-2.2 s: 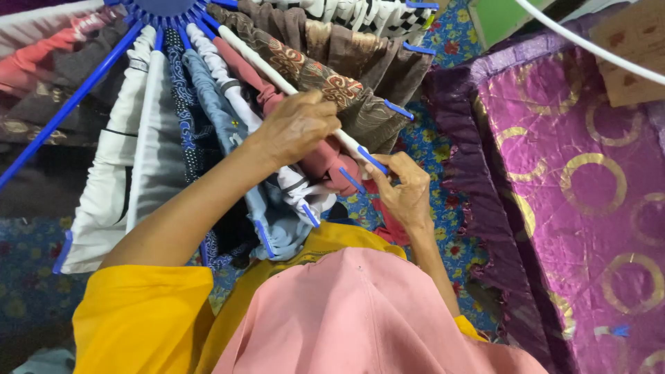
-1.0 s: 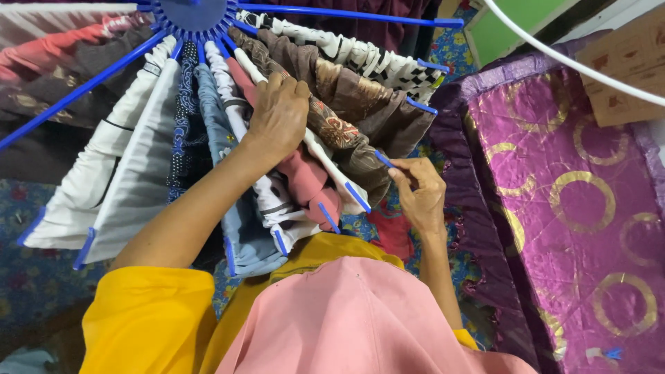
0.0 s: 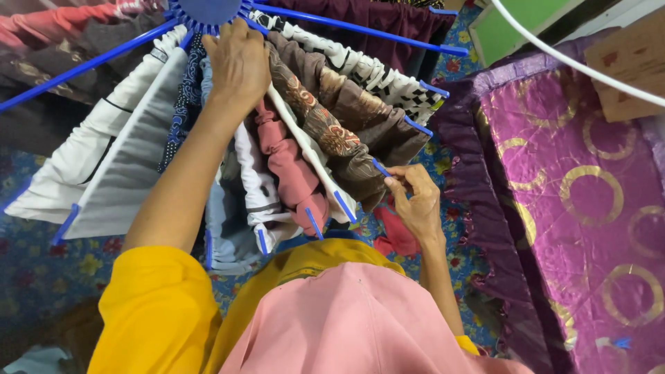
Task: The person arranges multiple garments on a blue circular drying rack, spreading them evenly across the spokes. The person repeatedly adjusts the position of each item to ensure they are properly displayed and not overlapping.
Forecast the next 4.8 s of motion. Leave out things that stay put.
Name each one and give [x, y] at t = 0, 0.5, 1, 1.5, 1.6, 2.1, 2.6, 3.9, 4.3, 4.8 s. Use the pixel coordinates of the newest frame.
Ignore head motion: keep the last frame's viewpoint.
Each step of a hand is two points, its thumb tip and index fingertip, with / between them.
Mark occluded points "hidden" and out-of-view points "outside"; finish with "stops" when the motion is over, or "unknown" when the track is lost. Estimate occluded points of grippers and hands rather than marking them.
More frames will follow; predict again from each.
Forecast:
blue circular drying rack: [210, 8] [216, 8] [210, 19] [207, 17] [210, 15] [206, 14] [208, 9] [213, 7] [201, 0] [168, 5]
brown floral batik garment: [327, 133] [325, 134] [324, 152] stops
brown garment with tan band: [355, 106] [355, 106] [352, 125] [346, 129] [348, 130] [338, 138] [347, 145] [230, 93] stops
white garment with black stripes: [83, 145] [83, 145] [83, 145] [83, 145] [83, 145] [83, 145] [83, 145] [83, 145] outside [12, 175]
plain light grey cloth: [130, 161] [130, 161] [130, 161] [130, 161] [130, 161] [130, 161] [130, 161] [43, 163] [28, 173] [28, 173]
left hand: [256, 48]/[256, 46] [267, 55]/[271, 50] [298, 72]/[301, 63] [281, 69]/[293, 62] [300, 89]/[307, 85] [287, 106]/[294, 98] [320, 148]/[325, 121] [114, 192]/[97, 170] [64, 182]/[29, 161] [102, 204]/[94, 199]
right hand: [388, 182]/[389, 172] [385, 190]/[384, 181] [403, 157]/[418, 136] [390, 159]/[393, 151] [390, 160]/[392, 152] [385, 171]/[386, 160] [385, 175]/[386, 167] [293, 146]/[290, 135] [225, 156]/[222, 150] [195, 159]/[198, 152]

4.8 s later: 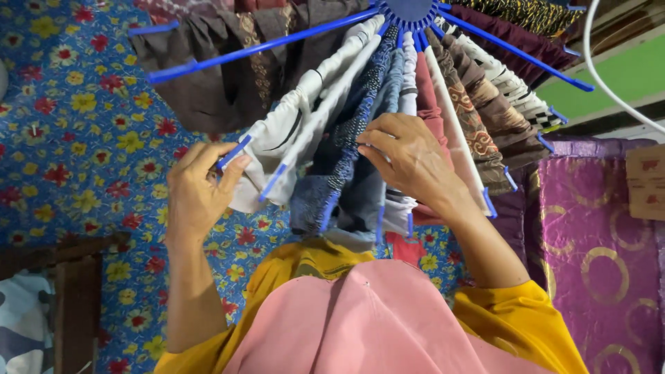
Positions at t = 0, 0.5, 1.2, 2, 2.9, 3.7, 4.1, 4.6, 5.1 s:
blue circular drying rack: [410, 8] [411, 11] [426, 14] [416, 17] [422, 17] [422, 13] [410, 12] stops
white garment with black stripes: [286, 119] [311, 149] [402, 191] stops
dark brown garment with gold band: [244, 68] [244, 68] [308, 129] [326, 143] [349, 162] [355, 167] stops
coral pink garment: [239, 5] [239, 5] [239, 5] [239, 5] [239, 5] [320, 136] [316, 133] [342, 110] [349, 112]
left hand: [248, 159]/[237, 151] [176, 126]/[161, 113] [264, 171]/[263, 161] [280, 204]/[275, 185] [321, 257]/[307, 202] [276, 198]/[273, 182] [298, 218]/[272, 173] [324, 153]/[335, 140] [363, 124]/[370, 101]
right hand: [358, 148]/[362, 141] [344, 129]/[345, 125] [331, 127]/[328, 96] [365, 106]/[360, 94] [381, 143]/[368, 101] [362, 100]/[341, 96] [365, 100]/[348, 85] [390, 65]/[383, 44] [393, 69]/[381, 54]

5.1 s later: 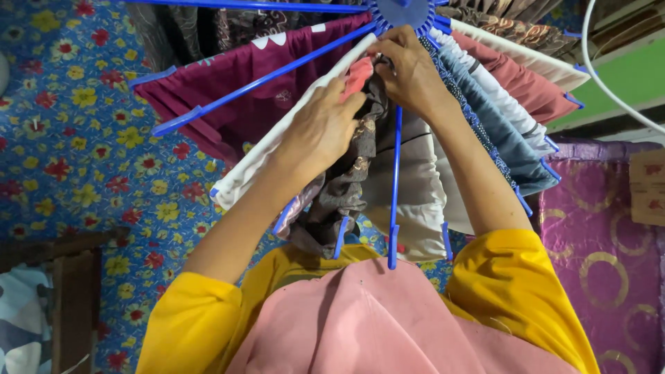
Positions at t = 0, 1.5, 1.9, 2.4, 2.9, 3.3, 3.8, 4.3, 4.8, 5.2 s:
blue circular drying rack: [403, 10] [392, 14] [391, 27] [412, 35] [412, 36] [393, 30] [403, 27] [391, 28] [396, 21] [396, 30]
coral pink garment: [338, 109] [332, 162] [332, 162] [359, 167] [368, 169] [337, 186] stops
plain off-white cloth: [275, 135] [297, 136] [307, 144] [344, 132] [348, 149] [317, 157] [289, 158] [283, 191] stops
magenta garment with white flowers: [244, 91] [244, 91] [244, 91] [244, 91] [244, 91] [244, 91] [244, 91] [237, 127] [245, 127] [273, 132]
left hand: [352, 122]/[360, 99] [279, 210]/[273, 179] [297, 238]/[287, 191] [338, 168]/[349, 141] [320, 211]/[325, 177] [299, 269]/[305, 220] [265, 268]/[263, 223] [196, 177]/[186, 159] [218, 169]/[204, 147] [273, 144]/[262, 122]
right hand: [383, 68]/[372, 52] [379, 79]/[368, 54] [371, 118]/[350, 104] [365, 210]/[357, 189] [384, 165]/[373, 149] [389, 65]/[378, 48] [382, 66]/[378, 54] [384, 53]/[374, 40] [348, 71]/[337, 59] [331, 97]/[315, 87]

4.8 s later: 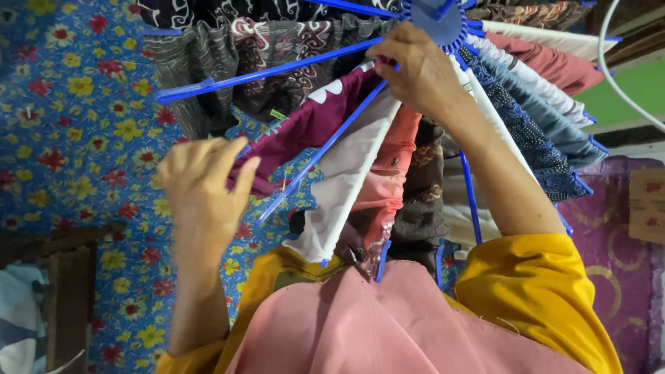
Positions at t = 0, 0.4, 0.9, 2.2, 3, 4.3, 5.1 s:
blue circular drying rack: [436, 17] [431, 27] [431, 27] [431, 27] [430, 20] [437, 48] [442, 63]
coral pink garment: [387, 177] [387, 177] [387, 177] [387, 177] [387, 177] [413, 170] [454, 183]
plain off-white cloth: [348, 177] [348, 177] [348, 177] [348, 177] [348, 177] [348, 177] [428, 167]
magenta garment with white flowers: [312, 119] [329, 123] [334, 126] [303, 148] [307, 141] [346, 150] [346, 150]
left hand: [255, 162]/[243, 139] [309, 138]/[303, 115] [308, 130]/[305, 126] [281, 180]/[263, 153] [147, 107]/[151, 111] [295, 230]/[297, 219] [383, 242]/[399, 226]
right hand: [382, 66]/[372, 54] [365, 93]/[350, 82] [372, 91]/[361, 87] [322, 133]/[320, 121] [347, 105]/[339, 98] [415, 203]/[406, 184] [432, 253]/[427, 238]

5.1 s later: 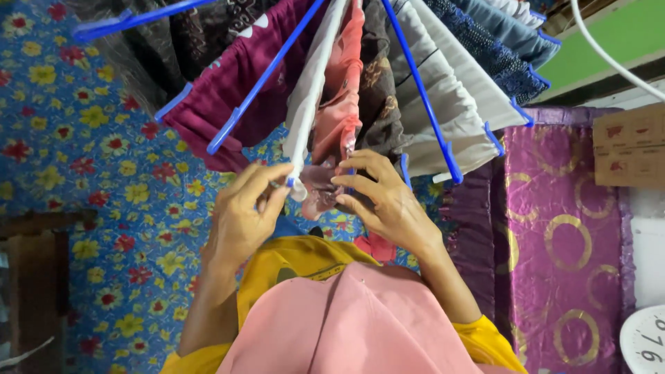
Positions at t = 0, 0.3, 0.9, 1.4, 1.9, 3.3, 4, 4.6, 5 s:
blue circular drying rack: [355, 4] [353, 12] outside outside outside outside outside outside outside
coral pink garment: [338, 114] [337, 120] [342, 108] outside stops
plain off-white cloth: [310, 99] [309, 101] [314, 113] [318, 101] [461, 60] stops
black garment with white swirls: outside outside outside outside outside [207, 68] [239, 122] stops
grey-white speckled garment: hidden hidden hidden outside outside outside [213, 72] [220, 77] [246, 79]
left hand: [285, 186]/[297, 167] [292, 181]/[299, 170] [167, 166]/[170, 160] [79, 105]/[80, 99] [95, 90]/[55, 55] [194, 160]/[188, 135] [178, 138]/[165, 107] [202, 136]/[196, 124] [246, 124]/[242, 114]
right hand: [340, 197]/[334, 181] [343, 196]/[338, 182] [368, 172]/[370, 166] [321, 130]/[322, 118] [266, 50]/[255, 34] outside [306, 40]/[290, 26] [305, 59]/[291, 40] [314, 65]/[298, 49]

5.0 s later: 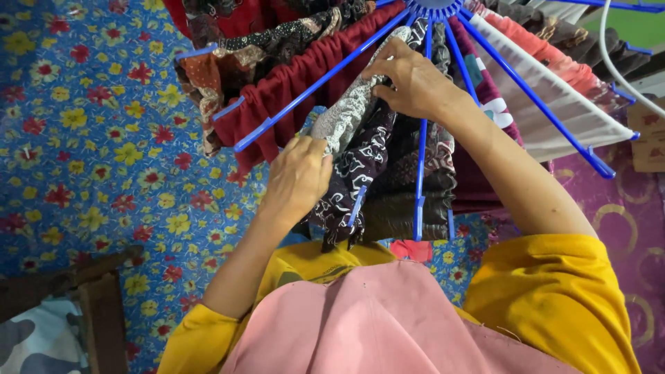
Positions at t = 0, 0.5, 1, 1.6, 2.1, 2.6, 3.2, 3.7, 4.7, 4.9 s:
blue circular drying rack: [434, 5] [434, 5] [434, 5] [434, 5] [434, 5] [434, 5] outside outside outside outside
grey-white speckled garment: [343, 116] [353, 125] [371, 105] [373, 112] [376, 114] [350, 136] [338, 136] stops
dark red garment: [296, 85] [296, 85] [296, 85] [296, 85] [296, 85] [296, 85] [295, 99] [301, 93] [295, 106] [297, 109]
left hand: [328, 155]/[322, 146] [329, 169]/[326, 158] [356, 151]/[344, 117] [349, 153]/[344, 143] [355, 147]/[360, 104] [263, 133]/[262, 115] [248, 139]/[244, 125] [247, 146]/[244, 128] [261, 153]/[256, 135] [264, 157]/[260, 142]
right hand: [382, 92]/[366, 78] [388, 89]/[377, 91] [401, 75]/[383, 62] [396, 88]/[379, 85] [400, 86]/[381, 89] [401, 62]/[385, 58] [355, 54]/[337, 43] [373, 43]/[359, 33] [347, 80]/[320, 67] [343, 80]/[327, 73]

